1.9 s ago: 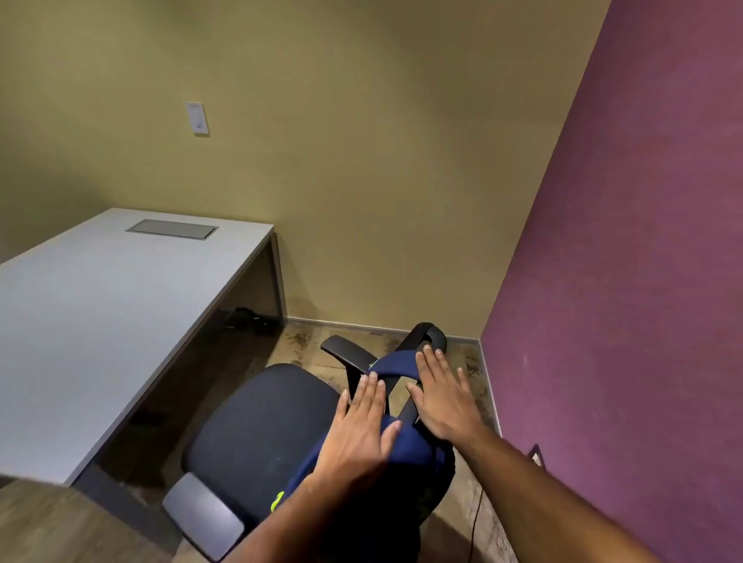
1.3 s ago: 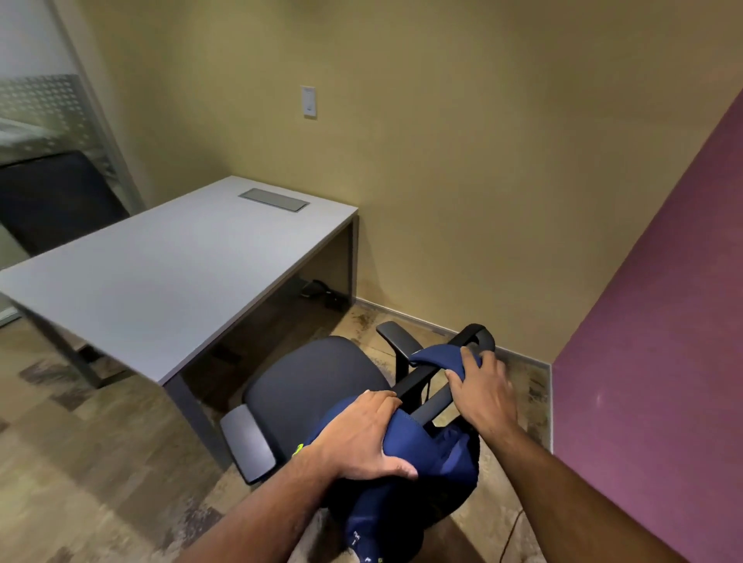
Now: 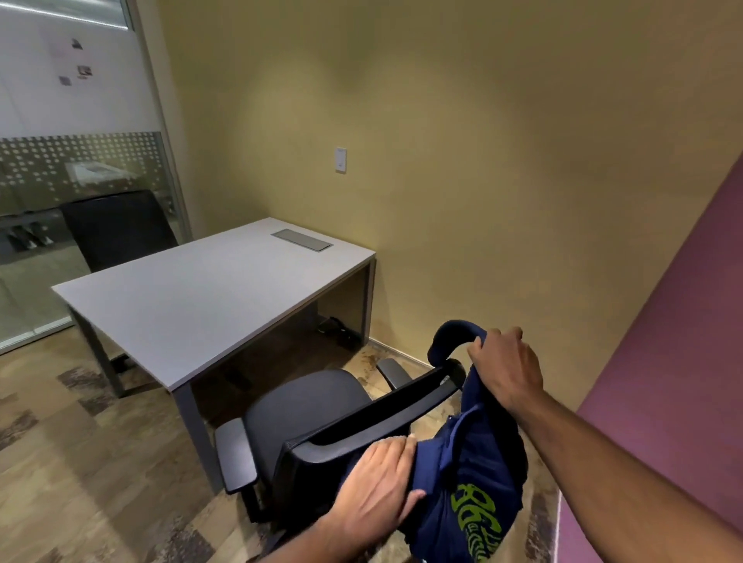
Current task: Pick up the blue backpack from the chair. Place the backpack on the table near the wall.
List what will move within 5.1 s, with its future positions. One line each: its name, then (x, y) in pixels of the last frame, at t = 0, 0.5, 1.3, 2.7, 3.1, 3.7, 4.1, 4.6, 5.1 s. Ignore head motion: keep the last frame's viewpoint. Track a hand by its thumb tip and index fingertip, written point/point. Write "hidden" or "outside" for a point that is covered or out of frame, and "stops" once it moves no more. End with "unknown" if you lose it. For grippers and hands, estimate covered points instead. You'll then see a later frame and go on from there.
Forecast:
blue backpack with green lettering: (467, 476) (523, 450) (560, 394) (557, 283) (524, 269) (490, 262) (473, 243) (430, 226) (392, 196)
left hand: (428, 494)/(410, 441) (494, 351)/(492, 352) (571, 248)/(563, 248) (532, 216)/(532, 219) (504, 209)/(502, 213) (459, 219)/(458, 222) (440, 209)/(438, 211) (395, 190)/(395, 191) (358, 158)/(358, 158)
right hand: (483, 335)/(495, 344) (584, 255)/(600, 258) (648, 272)/(670, 284) (592, 221)/(597, 225) (554, 211)/(562, 216) (499, 219)/(503, 224) (476, 203)/(478, 207) (428, 185)/(433, 188) (389, 154)/(396, 158)

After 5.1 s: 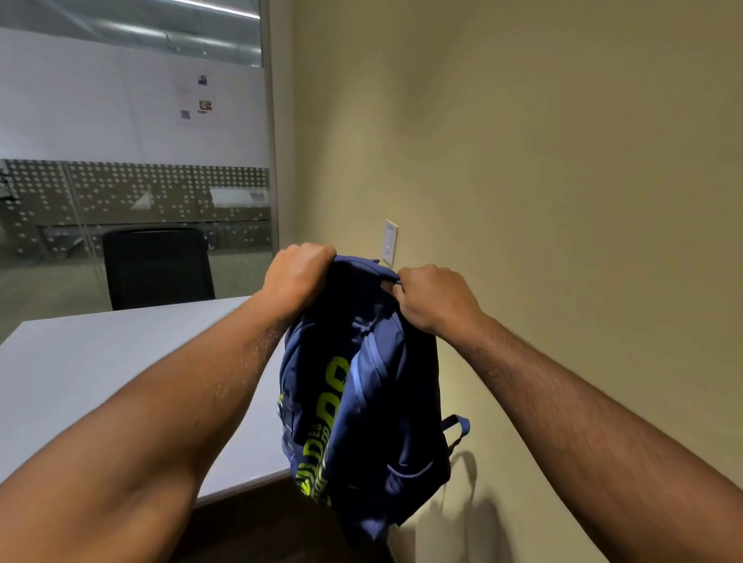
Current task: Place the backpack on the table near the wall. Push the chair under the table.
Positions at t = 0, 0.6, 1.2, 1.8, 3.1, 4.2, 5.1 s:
blue backpack with green lettering: (362, 395) (344, 326) (357, 335) (362, 341) (353, 326) stops
left hand: (317, 268)/(323, 266) (331, 219)/(332, 219) (359, 248)/(362, 247) (366, 265)/(367, 240) (335, 351)/(316, 314) (158, 536)/(151, 449) outside
right hand: (388, 278)/(410, 292) (366, 230)/(377, 244) (384, 262)/(395, 270) (390, 278)/(392, 256) (377, 352)/(393, 315) (225, 556)/(285, 472) outside/(89, 547)

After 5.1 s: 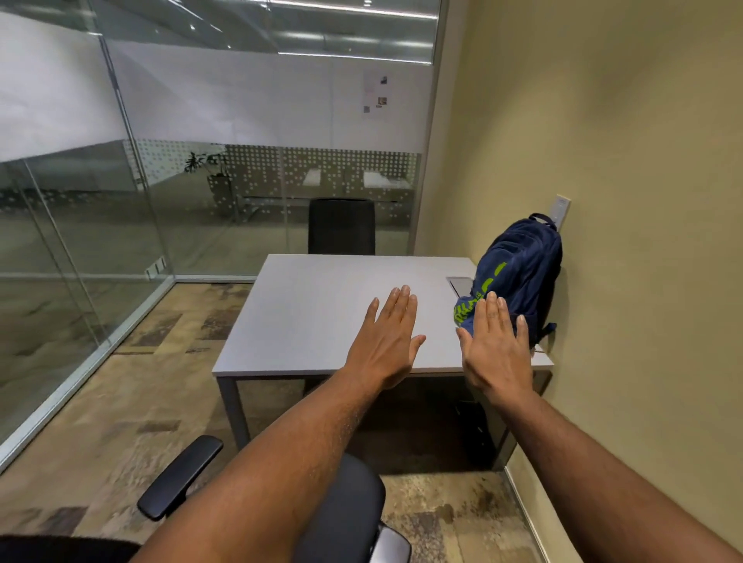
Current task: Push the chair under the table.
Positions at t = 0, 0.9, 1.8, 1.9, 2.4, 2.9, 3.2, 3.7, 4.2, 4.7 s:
black office chair with armrests: (337, 517) (337, 517) (337, 517) (337, 517) outside outside outside (209, 488) (259, 442) (311, 407)
left hand: (423, 332)/(411, 293) (254, 407)/(266, 358) outside/(94, 533) outside/(77, 548) outside outside/(115, 544) (122, 540)/(160, 508) (186, 463)/(198, 460) (242, 415)/(238, 426) (292, 382)/(292, 385)
right hand: (464, 325)/(486, 299) (283, 416)/(326, 388) outside outside outside outside outside/(237, 561) (250, 501)/(275, 496) (300, 439)/(317, 436) (347, 395)/(349, 405)

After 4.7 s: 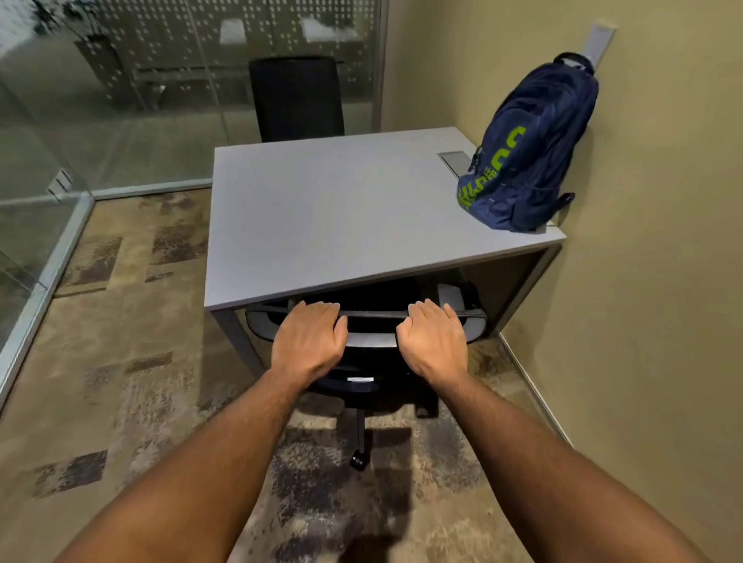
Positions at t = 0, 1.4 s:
black office chair with armrests: (369, 339) (396, 300)
left hand: (342, 316)/(336, 317) (390, 236)/(378, 243)
right hand: (412, 319)/(413, 328) (439, 228)/(433, 227)

